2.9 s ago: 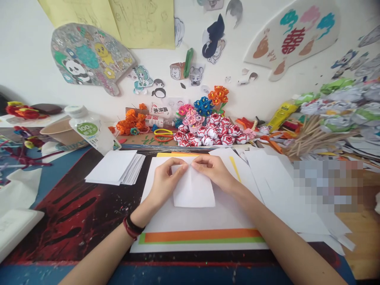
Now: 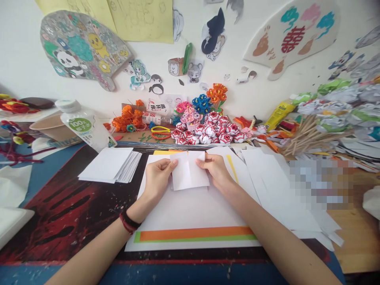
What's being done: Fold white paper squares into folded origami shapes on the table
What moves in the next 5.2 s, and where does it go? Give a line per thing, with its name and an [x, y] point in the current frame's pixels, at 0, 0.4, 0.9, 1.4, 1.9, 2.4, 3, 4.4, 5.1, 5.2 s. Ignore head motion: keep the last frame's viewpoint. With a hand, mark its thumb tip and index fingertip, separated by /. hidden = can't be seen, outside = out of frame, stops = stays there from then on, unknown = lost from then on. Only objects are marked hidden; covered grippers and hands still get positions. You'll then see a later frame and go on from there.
white paper torn into halves: [189, 171] [190, 170] [184, 163] [185, 158] stops
left hand: [178, 161]/[171, 174] [176, 160]/[170, 174] [174, 158]/[173, 165] [179, 162]/[174, 171] [177, 162]/[170, 174] [176, 161]/[170, 174] [181, 167]/[178, 163] [178, 165]/[177, 170] stops
right hand: [194, 162]/[196, 161] [195, 161]/[197, 161] [195, 165]/[191, 154] [195, 162]/[193, 155] [195, 161]/[194, 157] [196, 161]/[195, 157] [194, 166]/[194, 156] [191, 162]/[196, 170] stops

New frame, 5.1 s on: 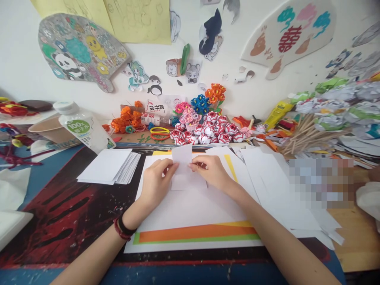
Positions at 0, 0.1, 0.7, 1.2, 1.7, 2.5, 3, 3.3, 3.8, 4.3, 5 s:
white paper torn into halves: [182, 159] [182, 159] [218, 156] [215, 157] [219, 153] stops
white paper square: [189, 182] [189, 182] [189, 182] [189, 182] [193, 176] [185, 160] [187, 161] [186, 167] [180, 170] [180, 174] [180, 175]
left hand: [176, 165]/[175, 170] [177, 165]/[175, 172] [190, 184]/[188, 176] [191, 189]/[188, 179] [186, 185]/[190, 184] [176, 164]/[167, 142] [175, 162]/[180, 153] [182, 169]/[185, 162] [180, 165]/[181, 166] [183, 168]/[180, 173] [183, 168]/[181, 173]
right hand: [189, 165]/[192, 173] [191, 164]/[194, 173] [226, 159]/[228, 165] [223, 153]/[220, 152] [199, 160]/[195, 161] [198, 156]/[197, 156] [197, 157]/[195, 157] [190, 164]/[187, 165] [188, 169]/[183, 170] [190, 166]/[190, 170] [190, 166]/[190, 173]

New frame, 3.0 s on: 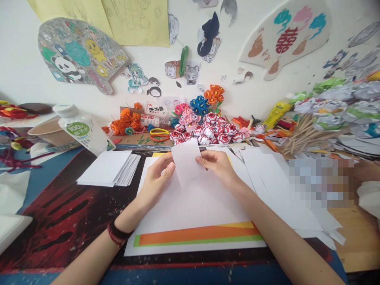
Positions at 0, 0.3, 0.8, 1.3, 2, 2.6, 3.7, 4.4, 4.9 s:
white paper square: [187, 162] [186, 168] [180, 171] [181, 175] [180, 176] [181, 178] [183, 188] [187, 182] [187, 178]
left hand: [175, 164]/[180, 154] [182, 170]/[185, 163] [180, 166]/[181, 167] [183, 169]/[180, 174] [183, 170]/[181, 174] [183, 170]/[182, 176] [178, 166]/[178, 174] [182, 170]/[182, 177] [184, 171]/[183, 177]
right hand: [196, 158]/[195, 158] [190, 165]/[187, 166] [188, 170]/[183, 172] [190, 167]/[190, 171] [190, 167]/[190, 174] [187, 171]/[189, 177] [189, 177]/[194, 183] [192, 172]/[197, 177] [194, 166]/[196, 172]

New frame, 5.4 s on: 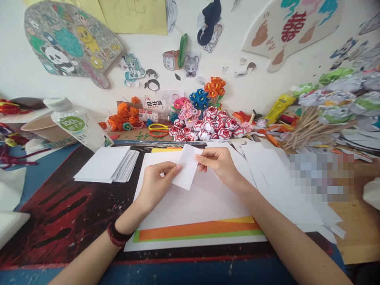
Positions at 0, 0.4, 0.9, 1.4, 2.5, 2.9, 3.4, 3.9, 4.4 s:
white paper square: [187, 167] [190, 162] [187, 168] [190, 181] [197, 172] [194, 164] [195, 180] [199, 184] [183, 171]
left hand: [182, 166]/[182, 172] [182, 166]/[182, 170] [174, 164]/[173, 172] [186, 172]/[187, 177] [179, 173]/[180, 178] [178, 164]/[179, 166] [183, 170]/[183, 175] [185, 173]/[185, 179] [171, 161]/[169, 164]
right hand: [196, 157]/[198, 162] [199, 153]/[202, 160] [195, 165]/[196, 169] [189, 172]/[191, 177] [201, 158]/[204, 160] [201, 153]/[201, 155] [188, 171]/[188, 174] [193, 173]/[192, 176] [203, 167]/[202, 169]

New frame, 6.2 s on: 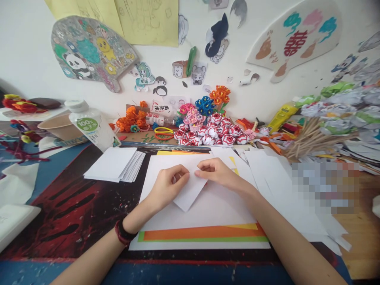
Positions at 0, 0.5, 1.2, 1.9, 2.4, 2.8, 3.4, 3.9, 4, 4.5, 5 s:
white paper square: [191, 191] [190, 194] [190, 199] [208, 159] [191, 183] [194, 189] [192, 195] [212, 163] [205, 169] [202, 165] [200, 163]
left hand: [189, 175]/[190, 180] [192, 176]/[190, 178] [191, 178]/[190, 184] [184, 171]/[185, 178] [185, 170]/[180, 180] [190, 177]/[189, 185] [190, 177]/[189, 183] [185, 175]/[185, 181] [185, 170]/[185, 175] [190, 169]/[189, 180] [198, 180]/[191, 161]
right hand: [196, 175]/[199, 177] [193, 179]/[193, 181] [192, 177]/[196, 183] [218, 147]/[218, 152] [192, 178]/[185, 169] [194, 171]/[197, 176] [193, 173]/[196, 176] [218, 147]/[222, 152] [211, 153]/[214, 156] [210, 161]/[196, 149] [199, 169]/[192, 152]

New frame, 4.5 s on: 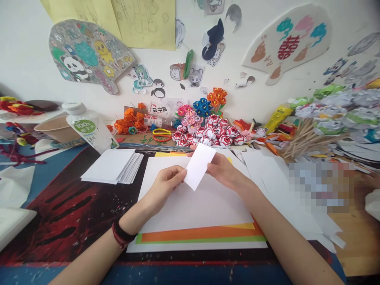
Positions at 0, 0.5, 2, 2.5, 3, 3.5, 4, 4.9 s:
white paper square: [199, 166] [198, 164] [191, 172] [194, 174] [197, 182] [196, 189] [203, 173] [200, 189]
left hand: [188, 170]/[186, 181] [195, 181]/[188, 162] [173, 164]/[173, 162] [183, 173]/[188, 163] [192, 178]/[190, 182] [192, 177]/[190, 185] [189, 172]/[187, 183] [189, 174]/[186, 184]
right hand: [206, 162]/[194, 150] [197, 170]/[190, 153] [197, 168]/[192, 165] [197, 167]/[193, 165] [195, 169]/[200, 167] [194, 170]/[197, 174] [204, 158]/[208, 161] [193, 178]/[195, 183]

